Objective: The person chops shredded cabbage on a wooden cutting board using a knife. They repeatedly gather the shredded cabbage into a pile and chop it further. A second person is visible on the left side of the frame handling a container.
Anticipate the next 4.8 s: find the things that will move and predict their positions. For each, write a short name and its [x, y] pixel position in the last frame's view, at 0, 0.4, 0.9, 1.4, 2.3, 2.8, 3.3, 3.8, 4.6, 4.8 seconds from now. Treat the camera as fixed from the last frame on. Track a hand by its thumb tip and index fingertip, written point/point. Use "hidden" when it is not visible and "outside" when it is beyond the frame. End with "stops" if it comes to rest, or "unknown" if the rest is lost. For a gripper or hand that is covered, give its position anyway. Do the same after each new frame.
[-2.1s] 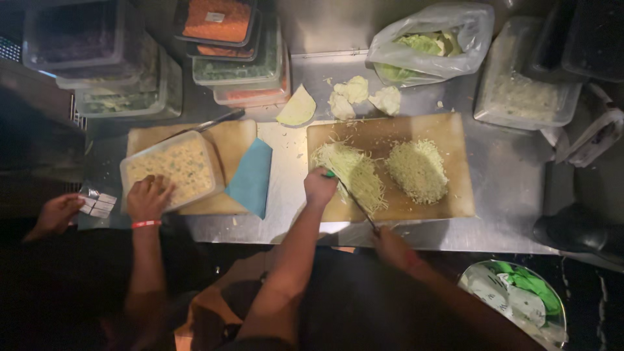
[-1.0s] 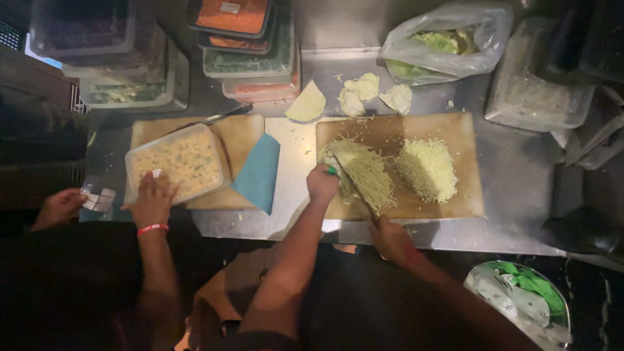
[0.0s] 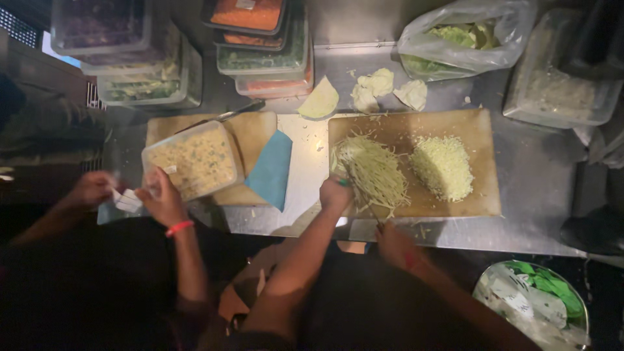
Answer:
large kitchen knife: [363, 198] [363, 200] [507, 262] [423, 190] [582, 231] [577, 232] [579, 238] [499, 212] [480, 169] [486, 172]
pile of long cabbage shreds: [372, 173] [367, 174] [364, 175] [364, 175] [364, 175] [364, 175] [364, 175] [377, 180] [387, 187] [386, 183]
pile of finely chopped cabbage: [443, 168] [443, 168] [443, 168] [443, 168] [491, 170] [502, 160] [502, 156] [489, 160] stops
left hand: [346, 187]/[344, 185] [347, 193]/[341, 192] [334, 205]/[329, 198] [384, 194]/[371, 182] [527, 148]/[501, 126] [531, 165]/[516, 134] [555, 148]/[511, 130] [446, 151]/[441, 136] [396, 194]/[442, 161] [412, 191]/[432, 156]
right hand: [377, 232]/[387, 234] [377, 232]/[382, 235] [388, 236]/[392, 230] [434, 215]/[438, 211] [572, 263]/[564, 267] [572, 259]/[564, 265] [569, 273]/[569, 275] [519, 251]/[513, 246] [493, 206]/[503, 203] [496, 209]/[504, 201]

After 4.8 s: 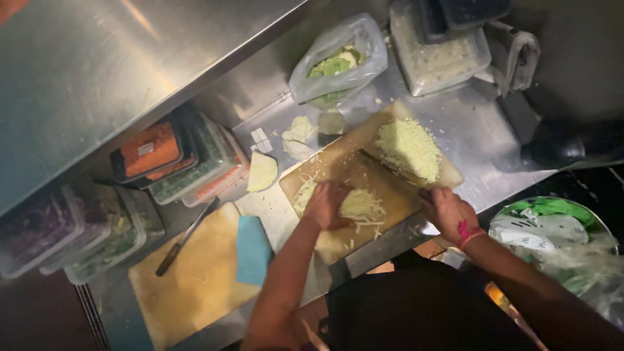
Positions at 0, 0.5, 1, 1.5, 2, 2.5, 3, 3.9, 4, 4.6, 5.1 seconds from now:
large kitchen knife: [398, 175] [390, 179] [396, 188] [401, 187] [390, 189] [371, 190] [368, 192] [410, 182] [414, 182] [416, 188] [409, 192]
pile of long cabbage shreds: [346, 205] [341, 203] [343, 205] [341, 207] [343, 202] [341, 206] [339, 207] [335, 211] [334, 209] [341, 210] [342, 210]
left hand: [351, 225]/[349, 186] [369, 224]/[335, 189] [333, 195]/[307, 188] [380, 232]/[340, 198] [374, 224]/[340, 178] [364, 210]/[359, 197] [365, 204]/[363, 194] [401, 226]/[394, 188] [398, 222]/[395, 185] [340, 178]/[349, 170] [350, 195]/[342, 181]
right hand: [423, 204]/[427, 191] [414, 207]/[421, 196] [416, 215]/[423, 214] [420, 216]/[428, 215] [413, 221]/[416, 221] [391, 220]/[397, 215] [390, 222]/[393, 218] [429, 217]/[434, 214] [433, 219]/[439, 217] [439, 228]/[442, 223] [429, 228]/[437, 227]

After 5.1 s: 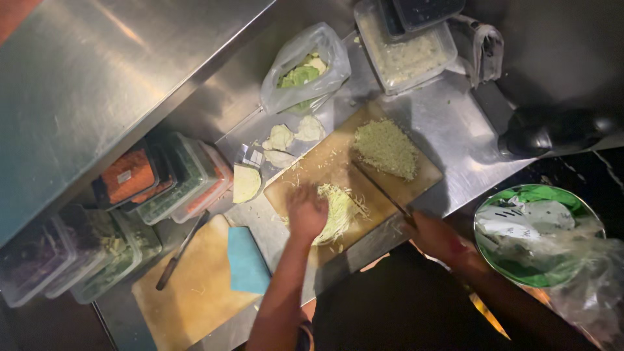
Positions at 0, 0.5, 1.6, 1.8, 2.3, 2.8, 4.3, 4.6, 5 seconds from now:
large kitchen knife: [384, 192] [387, 192] [380, 195] [369, 201] [369, 200] [362, 197] [353, 197] [361, 211] [355, 204]
pile of long cabbage shreds: [330, 212] [318, 216] stops
left hand: [325, 200]/[316, 186] [369, 222]/[363, 204] [366, 214]/[337, 186] [360, 216]/[338, 189] [358, 217]/[340, 192] [358, 217]/[349, 197] [351, 209]/[344, 201] [351, 210]/[347, 199] [353, 215]/[348, 201]
right hand: [405, 226]/[414, 224] [409, 225]/[414, 222] [398, 232]/[403, 216] [390, 232]/[396, 221] [395, 229]/[400, 231] [386, 226]/[391, 221] [379, 224]/[382, 220] [386, 242]/[386, 239] [377, 230]/[378, 232]

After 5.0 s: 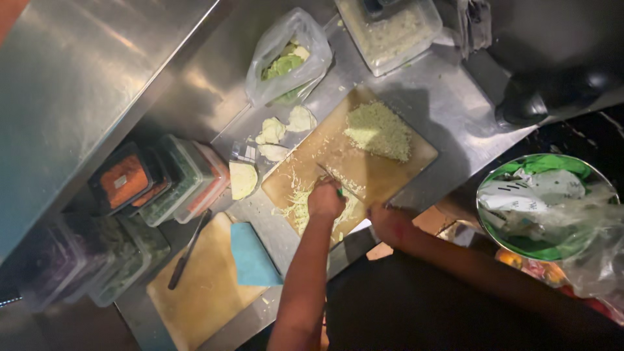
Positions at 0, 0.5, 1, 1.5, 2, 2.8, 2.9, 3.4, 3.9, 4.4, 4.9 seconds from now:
large kitchen knife: [349, 190] [350, 189] [359, 179] [344, 182] [344, 188] [345, 192] [345, 188] [342, 186] [342, 190] [344, 192] [343, 187]
left hand: [346, 200]/[340, 187] [345, 198]/[340, 187] [366, 209]/[326, 170] [347, 201]/[334, 183] [344, 198]/[336, 182] [344, 200]/[332, 182] [344, 201]/[332, 184] [339, 201]/[332, 189] [339, 203]/[332, 185] [334, 201]/[332, 188] [338, 204]/[329, 183]
right hand: [372, 214]/[374, 216] [373, 218]/[379, 214] [377, 210]/[384, 205] [365, 208]/[371, 207] [370, 221]/[375, 217] [367, 219]/[371, 215] [368, 218]/[369, 215] [365, 215]/[368, 210] [365, 215]/[370, 213] [366, 222]/[372, 218] [367, 214]/[373, 209]

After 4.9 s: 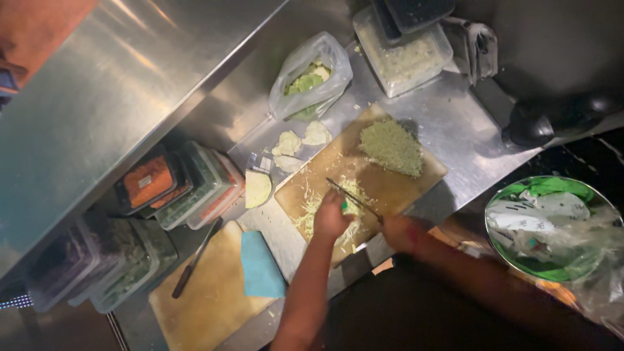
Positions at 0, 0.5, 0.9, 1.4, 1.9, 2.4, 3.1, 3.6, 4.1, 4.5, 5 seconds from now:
large kitchen knife: [357, 200] [358, 207] [356, 201] [362, 198] [356, 207] [352, 205] [356, 208] [377, 188] [387, 178] [420, 179] [397, 181]
left hand: [353, 217]/[345, 195] [351, 215]/[344, 198] [352, 213]/[345, 198] [367, 220]/[342, 201] [353, 220]/[345, 206] [355, 220]/[345, 206] [355, 220]/[345, 204] [353, 221]/[339, 207] [351, 192]/[346, 181] [362, 174]/[362, 167] [347, 179]/[350, 171]
right hand: [380, 227]/[386, 223] [380, 232]/[383, 226] [377, 230]/[379, 229] [385, 220]/[393, 218] [383, 238]/[384, 235] [378, 233]/[379, 232] [379, 233]/[382, 230] [400, 218]/[407, 217] [403, 218]/[411, 216] [436, 223]/[444, 220] [420, 221]/[425, 214]

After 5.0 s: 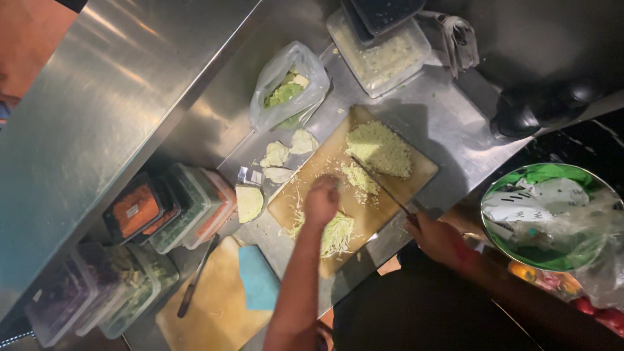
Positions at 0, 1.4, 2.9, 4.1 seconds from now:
large kitchen knife: [383, 188] [354, 207] [362, 201] [367, 204]
pile of long cabbage shreds: [327, 232] [313, 240] [315, 235] [318, 239]
left hand: [334, 191]/[336, 183] [348, 230]/[332, 211] [336, 208]/[322, 194] [343, 219]/[315, 198]
right hand: [409, 227]/[415, 219] [377, 234]/[385, 229] [384, 232]/[393, 233] [393, 238]/[399, 233]

